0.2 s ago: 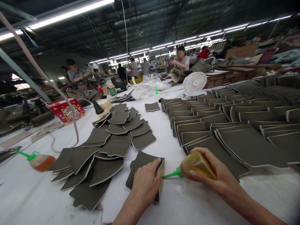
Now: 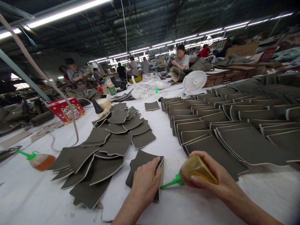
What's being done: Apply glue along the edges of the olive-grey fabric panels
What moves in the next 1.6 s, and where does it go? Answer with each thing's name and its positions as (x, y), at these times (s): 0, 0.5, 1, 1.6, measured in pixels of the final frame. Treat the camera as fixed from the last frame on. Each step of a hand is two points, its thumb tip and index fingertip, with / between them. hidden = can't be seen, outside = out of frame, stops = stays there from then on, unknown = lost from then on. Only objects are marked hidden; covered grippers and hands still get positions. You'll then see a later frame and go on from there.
yellow glue bottle with green nozzle: (195, 173) (196, 183) (195, 174) (197, 161)
right hand: (191, 174)/(191, 158) (191, 180)/(191, 162) (191, 177)/(192, 159) (192, 165)/(194, 149)

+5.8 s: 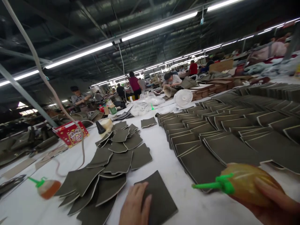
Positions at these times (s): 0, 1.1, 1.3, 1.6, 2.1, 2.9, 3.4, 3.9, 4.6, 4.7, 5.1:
yellow glue bottle with green nozzle: (246, 184) (210, 179) (208, 180) (210, 178) (188, 177) (182, 176) (183, 172) (184, 181) (184, 197) (184, 188) (186, 187)
olive-grey fabric panel: (154, 199) (152, 199) (152, 199) (144, 195) stops
left hand: (149, 196)/(149, 184) (162, 195)/(156, 186) (162, 195)/(157, 184) (157, 195)/(157, 186) (153, 195)/(158, 186) (153, 193)/(159, 183) stops
right hand: (244, 176)/(232, 165) (204, 180)/(206, 163) (203, 180)/(205, 162) (207, 180)/(207, 162) (182, 180)/(185, 162) (175, 177)/(178, 162) (177, 175)/(181, 162) (179, 179)/(181, 167) (179, 193)/(180, 178) (179, 192)/(181, 177) (181, 192)/(183, 175)

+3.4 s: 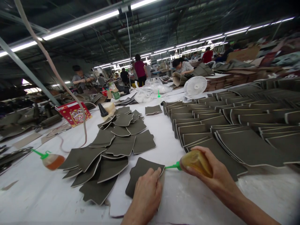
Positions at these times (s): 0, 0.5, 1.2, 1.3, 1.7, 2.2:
yellow glue bottle with green nozzle: (194, 164) (194, 173) (194, 189) (194, 181) (196, 179) (194, 192)
right hand: (188, 167)/(192, 153) (189, 171)/(191, 159) (189, 185)/(189, 169) (189, 184)/(190, 169) (191, 184)/(192, 167) (190, 189)/(190, 171)

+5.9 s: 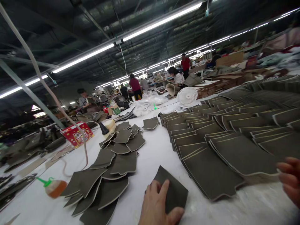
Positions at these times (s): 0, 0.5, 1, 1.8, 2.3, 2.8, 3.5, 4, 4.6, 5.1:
yellow glue bottle with green nozzle: hidden (274, 202) (237, 195) (203, 185) (205, 186) (206, 181) (208, 194) (210, 217) (208, 195) (207, 186)
olive-grey fabric panel: (169, 193) (158, 197) (157, 198) (155, 195) (155, 194) (154, 195) stops
left hand: (179, 214)/(169, 184) (170, 212)/(167, 197) (172, 212)/(172, 200) (166, 197)/(173, 183) (167, 196)/(176, 184) (167, 196)/(174, 184) (167, 196)/(172, 184) stops

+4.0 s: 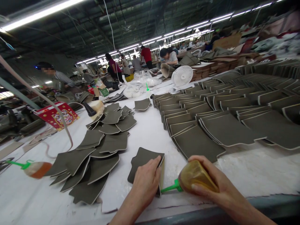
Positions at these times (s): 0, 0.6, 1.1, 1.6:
yellow glue bottle with green nozzle: (195, 179) (196, 162) (196, 155) (195, 175)
right hand: (191, 178)/(190, 161) (190, 164)/(192, 149) (191, 158)/(195, 144) (189, 170)/(190, 155)

